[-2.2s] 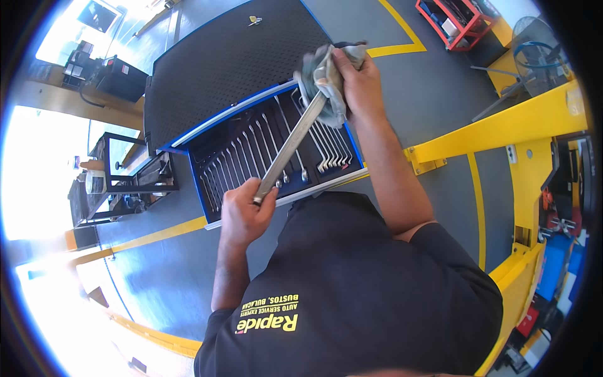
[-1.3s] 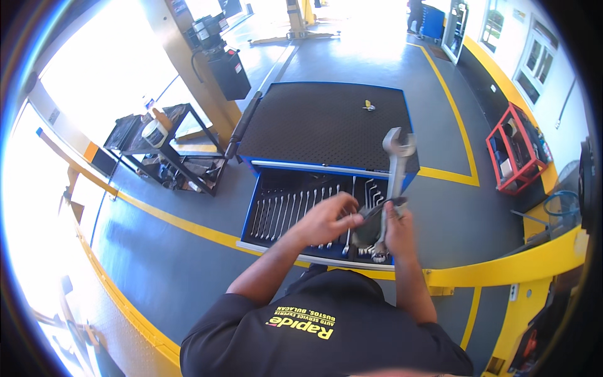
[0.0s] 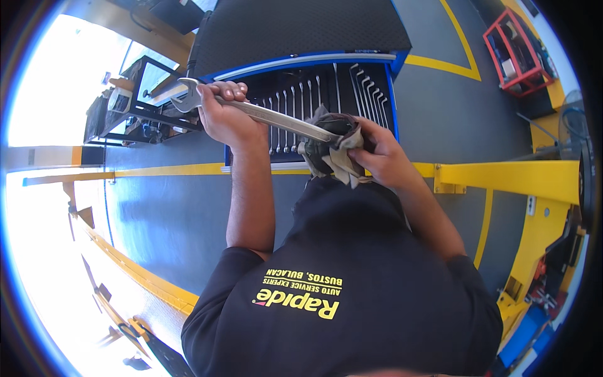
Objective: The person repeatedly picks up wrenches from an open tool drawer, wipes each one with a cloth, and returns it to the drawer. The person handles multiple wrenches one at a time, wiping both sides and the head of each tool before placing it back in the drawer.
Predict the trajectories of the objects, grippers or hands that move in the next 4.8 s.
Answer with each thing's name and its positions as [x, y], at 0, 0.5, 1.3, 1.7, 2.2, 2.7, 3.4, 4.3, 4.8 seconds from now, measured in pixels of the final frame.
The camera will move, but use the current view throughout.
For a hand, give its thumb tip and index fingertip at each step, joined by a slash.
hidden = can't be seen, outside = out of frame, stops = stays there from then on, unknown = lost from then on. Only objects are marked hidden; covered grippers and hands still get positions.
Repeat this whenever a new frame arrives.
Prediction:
grey-green wiping cloth: [333, 149] [366, 128] [350, 184] [384, 150] [385, 154] [381, 156] [376, 157] [374, 156] [372, 161]
large silver combination wrench: [273, 118] [352, 158] [316, 125] [321, 123] [325, 105] stops
left hand: [194, 90]/[215, 94] [349, 171]/[338, 149] [301, 100]/[302, 90] [324, 110]/[321, 106] [331, 96]/[328, 93] [327, 150]/[323, 119] [330, 154]/[332, 126] [345, 146]/[337, 145] [318, 137]/[305, 140]
right hand: [353, 150]/[340, 126] [376, 122]/[371, 111] [349, 176]/[341, 166] [391, 143]/[392, 135] [393, 148]/[395, 142] [389, 149]/[389, 144] [379, 149]/[378, 139] [382, 150]/[381, 143] [383, 155]/[381, 149]

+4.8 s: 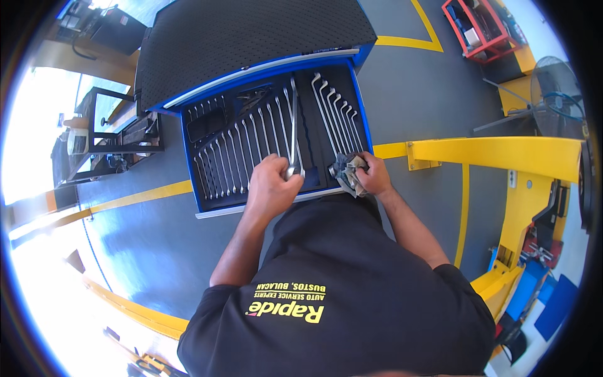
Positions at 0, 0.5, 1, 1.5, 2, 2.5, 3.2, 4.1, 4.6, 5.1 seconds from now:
grey-green wiping cloth: [349, 174] [350, 175] [371, 145] [370, 102] [333, 128] [338, 148] [308, 148] [342, 116] [365, 107] [371, 97]
largest silver combination wrench: [294, 129] [278, 167] [316, 144] [331, 121] [319, 101] [303, 97] [326, 110] [334, 138] [331, 133] [336, 133]
left hand: [292, 176]/[279, 181] [262, 214]/[254, 197] [299, 201]/[289, 200] [307, 175]/[297, 170] [301, 177]/[289, 175] [299, 174]/[288, 172] [303, 175]/[293, 163] [310, 198]/[299, 194] [298, 199]/[289, 192] [300, 195]/[291, 189]
right hand: [359, 166]/[357, 159] [360, 167]/[357, 160] [390, 131]/[366, 122] [378, 103]/[372, 85] [362, 133]/[339, 119] [360, 116]/[324, 110] [318, 109]/[307, 109] [394, 63]/[364, 77] [410, 45]/[387, 60] [387, 47]/[387, 51]

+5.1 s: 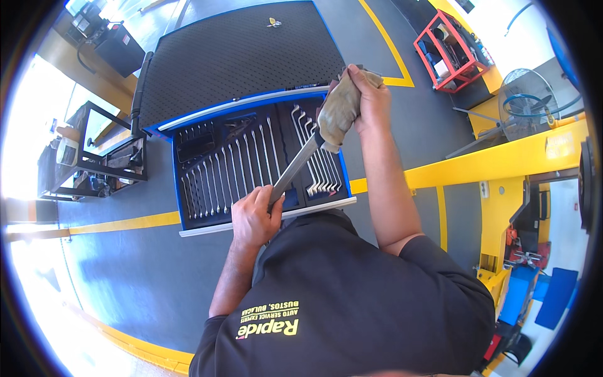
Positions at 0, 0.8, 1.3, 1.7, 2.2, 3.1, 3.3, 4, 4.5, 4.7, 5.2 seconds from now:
grey-green wiping cloth: [339, 108] [290, 130] [290, 193] [266, 189] [273, 207] [281, 181] [284, 158] [285, 168] [325, 182] [327, 186] [325, 189]
largest silver combination wrench: [312, 145] [287, 142] [271, 141] [231, 152] [182, 182] [180, 190] [217, 208] [227, 156] [248, 155] [261, 159] [277, 157]
left hand: [281, 197]/[273, 191] [239, 178]/[262, 170] [216, 113]/[239, 99] [204, 84]/[227, 96] [137, 119]/[156, 117] [110, 188]/[126, 173] [185, 251]/[191, 210] [217, 143]/[215, 143] [248, 143]/[246, 139] [265, 154]/[265, 152] [281, 154]/[278, 155]
right hand: [349, 68]/[350, 72] [313, 85]/[296, 95] [278, 151]/[276, 165] [245, 153]/[251, 167] [252, 184]/[250, 183] [272, 161]/[269, 149] [281, 139]/[276, 130] [285, 175]/[274, 160] [330, 177]/[328, 166] [331, 176]/[332, 169] [331, 184]/[333, 177]

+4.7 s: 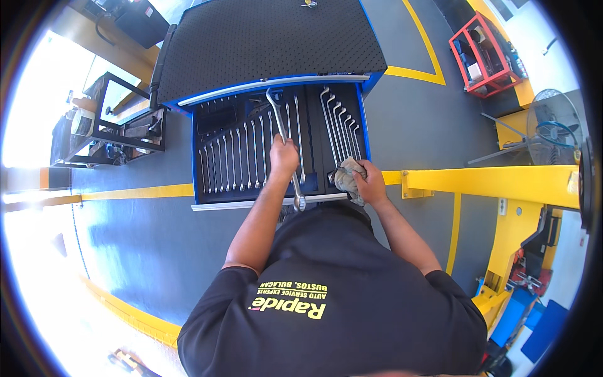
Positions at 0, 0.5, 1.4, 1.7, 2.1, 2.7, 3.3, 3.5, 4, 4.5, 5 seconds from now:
grey-green wiping cloth: [350, 180] [347, 182] [347, 186] [346, 184] [348, 182] [348, 179] [346, 175] [353, 176] [354, 165] [353, 154] [350, 156]
largest silver combination wrench: [285, 146] [302, 149] [308, 142] [309, 139] [310, 128] stops
left hand: [289, 139]/[289, 137] [306, 141]/[302, 141] [311, 137]/[303, 119] [311, 133]/[303, 117] [313, 158]/[303, 133] [314, 193]/[305, 152] [315, 190]/[314, 156] [323, 179]/[316, 156] [334, 172]/[326, 157] [332, 159]/[323, 149] [328, 158]/[322, 156]
right hand: [356, 170]/[358, 163] [355, 178]/[357, 171] [354, 183]/[357, 174] [353, 182]/[356, 173] [354, 178]/[357, 170] [354, 175]/[357, 169] [353, 173]/[357, 166] [363, 167]/[366, 159] [368, 155]/[372, 146] [367, 145]/[370, 136] [362, 146]/[364, 137]

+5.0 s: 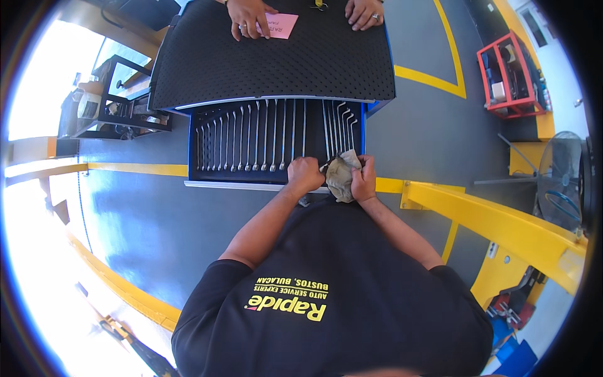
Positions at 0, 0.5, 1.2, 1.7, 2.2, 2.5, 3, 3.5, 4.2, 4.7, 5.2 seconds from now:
grey-green wiping cloth: [341, 176] [345, 191] [331, 181] [351, 217] [368, 191] [329, 197] [286, 213] [291, 177] [278, 188] [325, 209] [348, 169]
silver offset ring wrench: [326, 132] [326, 132] [328, 143] [314, 156] [280, 119] [226, 131] [183, 176] [215, 217] [193, 140] [275, 107] [381, 73]
left hand: [318, 174]/[313, 171] [323, 187]/[317, 183] [322, 196]/[318, 189] [304, 126]/[310, 147] [181, 114]/[244, 131] [135, 146]/[185, 158] [102, 236]/[144, 220] [159, 312]/[188, 268] [107, 180]/[158, 176] [216, 80]/[271, 130] [293, 168]/[308, 150]
right hand: [355, 168]/[359, 158] [354, 179]/[358, 170] [330, 173]/[323, 172] [345, 212]/[341, 194] [398, 198]/[379, 180] [328, 184]/[327, 158] [275, 194]/[270, 185] [282, 155]/[272, 150] [274, 186]/[269, 168] [313, 198]/[320, 179] [354, 130]/[344, 119]

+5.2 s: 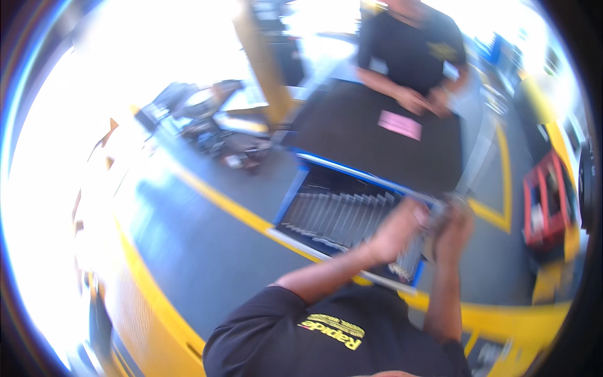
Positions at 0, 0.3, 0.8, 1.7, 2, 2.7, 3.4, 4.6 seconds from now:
grey-green wiping cloth: [441, 229] [380, 193] [284, 295] [268, 234] [316, 212] [241, 255] [287, 200] [309, 207]
silver offset ring wrench: [466, 179] [410, 149] [281, 259] [285, 218] [306, 222] [237, 251] [291, 225] [287, 218]
left hand: [422, 212]/[425, 209] [373, 227]/[366, 209] [337, 281]/[333, 277] [315, 269]/[313, 263] [300, 263]/[295, 255] [230, 277]/[221, 277] [292, 266]/[284, 260] [273, 254]/[268, 248]
right hand: [451, 204]/[445, 199] [394, 178]/[388, 166] [272, 291]/[265, 271] [274, 192]/[266, 181] [315, 174]/[314, 158] [224, 214]/[211, 203] [297, 160]/[276, 144] [305, 166]/[297, 158]

